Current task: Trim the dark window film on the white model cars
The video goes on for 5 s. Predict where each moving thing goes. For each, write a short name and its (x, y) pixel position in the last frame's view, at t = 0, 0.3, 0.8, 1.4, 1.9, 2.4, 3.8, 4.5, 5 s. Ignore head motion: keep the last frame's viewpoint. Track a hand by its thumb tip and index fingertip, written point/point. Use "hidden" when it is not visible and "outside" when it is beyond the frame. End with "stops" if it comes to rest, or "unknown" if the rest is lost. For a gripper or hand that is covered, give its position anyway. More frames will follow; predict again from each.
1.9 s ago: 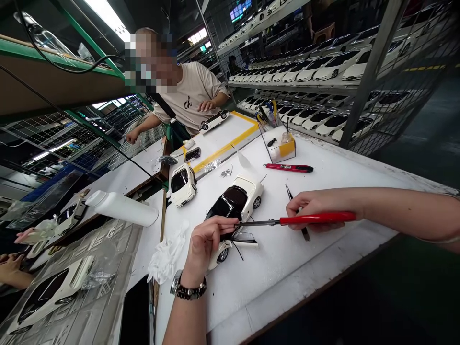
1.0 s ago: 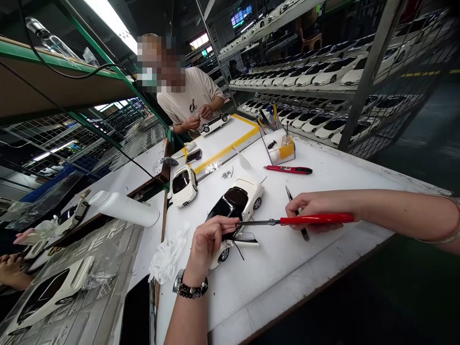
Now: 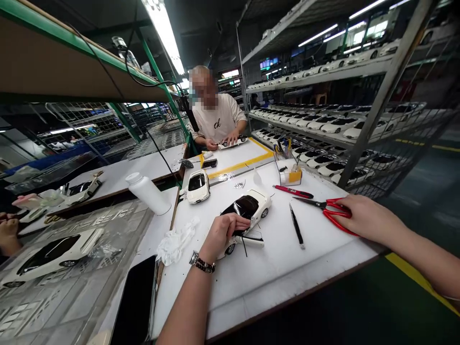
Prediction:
small translucent glue bottle: (257, 178) (257, 178) (257, 178) (287, 183) (265, 201) (260, 205) (256, 207) (255, 207) (258, 201)
white model car with dark windows: (244, 213) (240, 215) (233, 216) (231, 223) stops
left hand: (227, 213)/(230, 238) (226, 213)/(231, 237) (222, 213)/(241, 233) (215, 210)/(233, 228) stops
right hand: (332, 214)/(336, 209) (280, 189)/(281, 183) (250, 174)/(258, 173) (279, 183)/(284, 185) (251, 205)/(266, 207) (249, 208)/(264, 210) (248, 210)/(263, 211) (248, 209)/(264, 211) (253, 201)/(267, 204)

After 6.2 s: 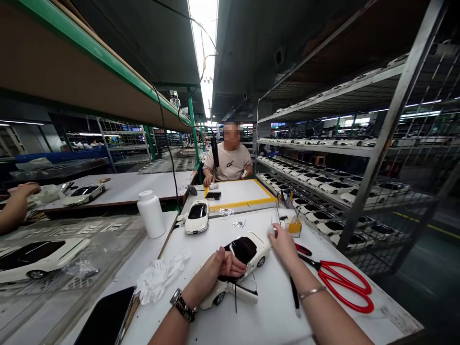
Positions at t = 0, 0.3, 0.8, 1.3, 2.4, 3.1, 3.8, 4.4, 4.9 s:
metal tweezers: (294, 289) (294, 289) (294, 289) (305, 262) (274, 261) (271, 266) stops
white model car with dark windows: (239, 261) (239, 260) (237, 262) (240, 260) (241, 256) (240, 257) (242, 256) stops
left hand: (221, 244)/(228, 275) (222, 244)/(228, 274) (223, 244)/(228, 275) (223, 246)/(227, 276) (219, 243)/(224, 274) (239, 268)/(234, 273) (254, 292)/(244, 277) stops
right hand: (271, 234)/(270, 227) (271, 234)/(273, 226) (310, 278)/(288, 274) (278, 264)/(284, 267) (259, 257)/(267, 261) (254, 264)/(264, 267) stops

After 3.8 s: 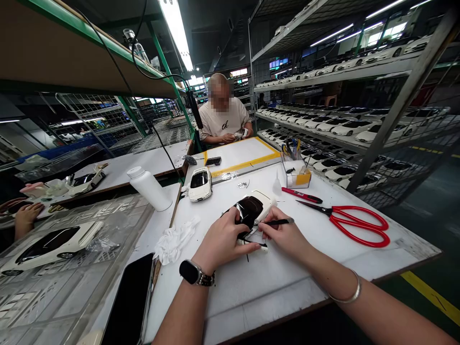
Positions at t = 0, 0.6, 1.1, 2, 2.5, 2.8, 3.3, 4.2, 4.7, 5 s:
metal tweezers: (275, 222) (277, 221) (274, 221) (260, 217) (242, 212) (251, 209) (258, 201) (264, 206) (259, 208) (259, 208)
white model car with dark windows: (245, 216) (247, 213) (246, 212) (241, 220) (233, 228) stops
left hand: (261, 247)/(250, 234) (262, 243)/(250, 233) (261, 244)/(250, 234) (232, 217)/(226, 224) (216, 214)/(214, 226) (214, 214)/(214, 227) (211, 212)/(211, 226) (217, 211)/(216, 226) stops
right hand: (259, 224)/(268, 224) (261, 221)/(270, 223) (259, 222)/(267, 223) (254, 222)/(256, 219) (245, 220)/(245, 219) (245, 218)/(248, 219) (249, 211)/(254, 210) (254, 214)/(259, 214) (253, 219)/(255, 217) (252, 218)/(255, 217)

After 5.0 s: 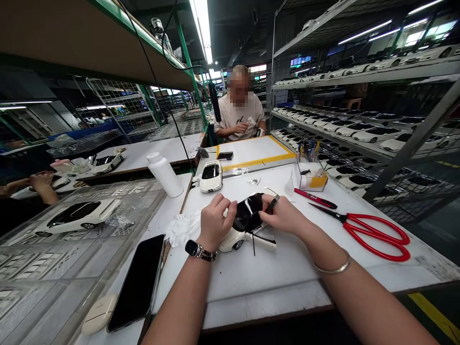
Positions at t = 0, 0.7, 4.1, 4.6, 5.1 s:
metal tweezers: (272, 204) (270, 206) (322, 175) (357, 176) (289, 209)
white model car with dark windows: (245, 218) (245, 217) (254, 218) (252, 214) (249, 216)
thin dark stick: hidden hidden (308, 179) (309, 176) (267, 195)
right hand: (263, 213)/(266, 213) (263, 215)/(265, 215) (321, 168)/(323, 163) (323, 161)/(334, 162) (266, 197)/(272, 200)

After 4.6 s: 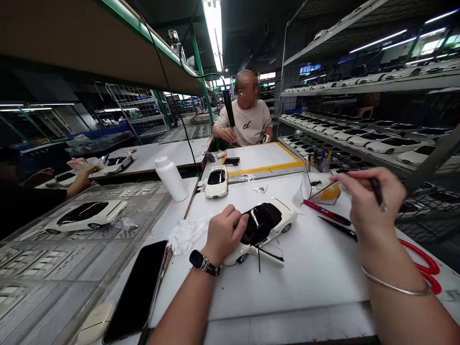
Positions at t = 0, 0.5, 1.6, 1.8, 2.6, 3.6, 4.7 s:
metal tweezers: (377, 193) (300, 224) (348, 200) (375, 192) (373, 190) (293, 215) (285, 225)
white model car with dark windows: (259, 226) (256, 228) (265, 222) (267, 221) (267, 220) (260, 221) (262, 228)
thin dark stick: (322, 189) (276, 207) (297, 199) (316, 188) (340, 178) hidden hidden
left hand: (244, 216)/(237, 229) (243, 214)/(238, 228) (268, 265)/(265, 213) (267, 263)/(267, 214) (266, 238)/(267, 213) (264, 230)/(256, 209) (264, 229)/(259, 216)
right hand: (338, 175)/(350, 175) (274, 209)/(281, 213) (313, 183)/(322, 186) (341, 171)/(351, 177) (368, 169)/(370, 173) (278, 214)/(275, 200) (271, 227)/(266, 215)

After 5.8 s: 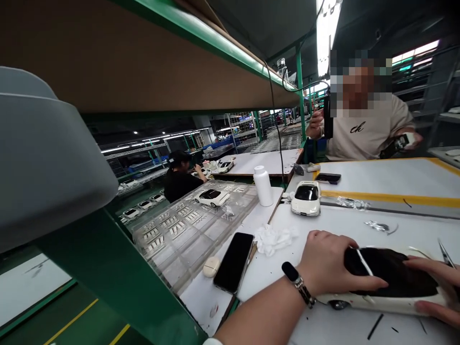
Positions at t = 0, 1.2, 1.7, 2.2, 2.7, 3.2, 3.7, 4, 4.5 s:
metal tweezers: hidden hidden hidden (441, 293) (438, 277) (448, 276) (454, 277) outside (459, 279)
white model car with dark windows: (385, 278) (384, 278) (388, 276) (382, 275) (376, 268) stops
left hand: (396, 298)/(360, 254) (399, 290)/(374, 258) (405, 296)/(380, 260) (394, 285)/(369, 250) (381, 268)/(366, 248) stops

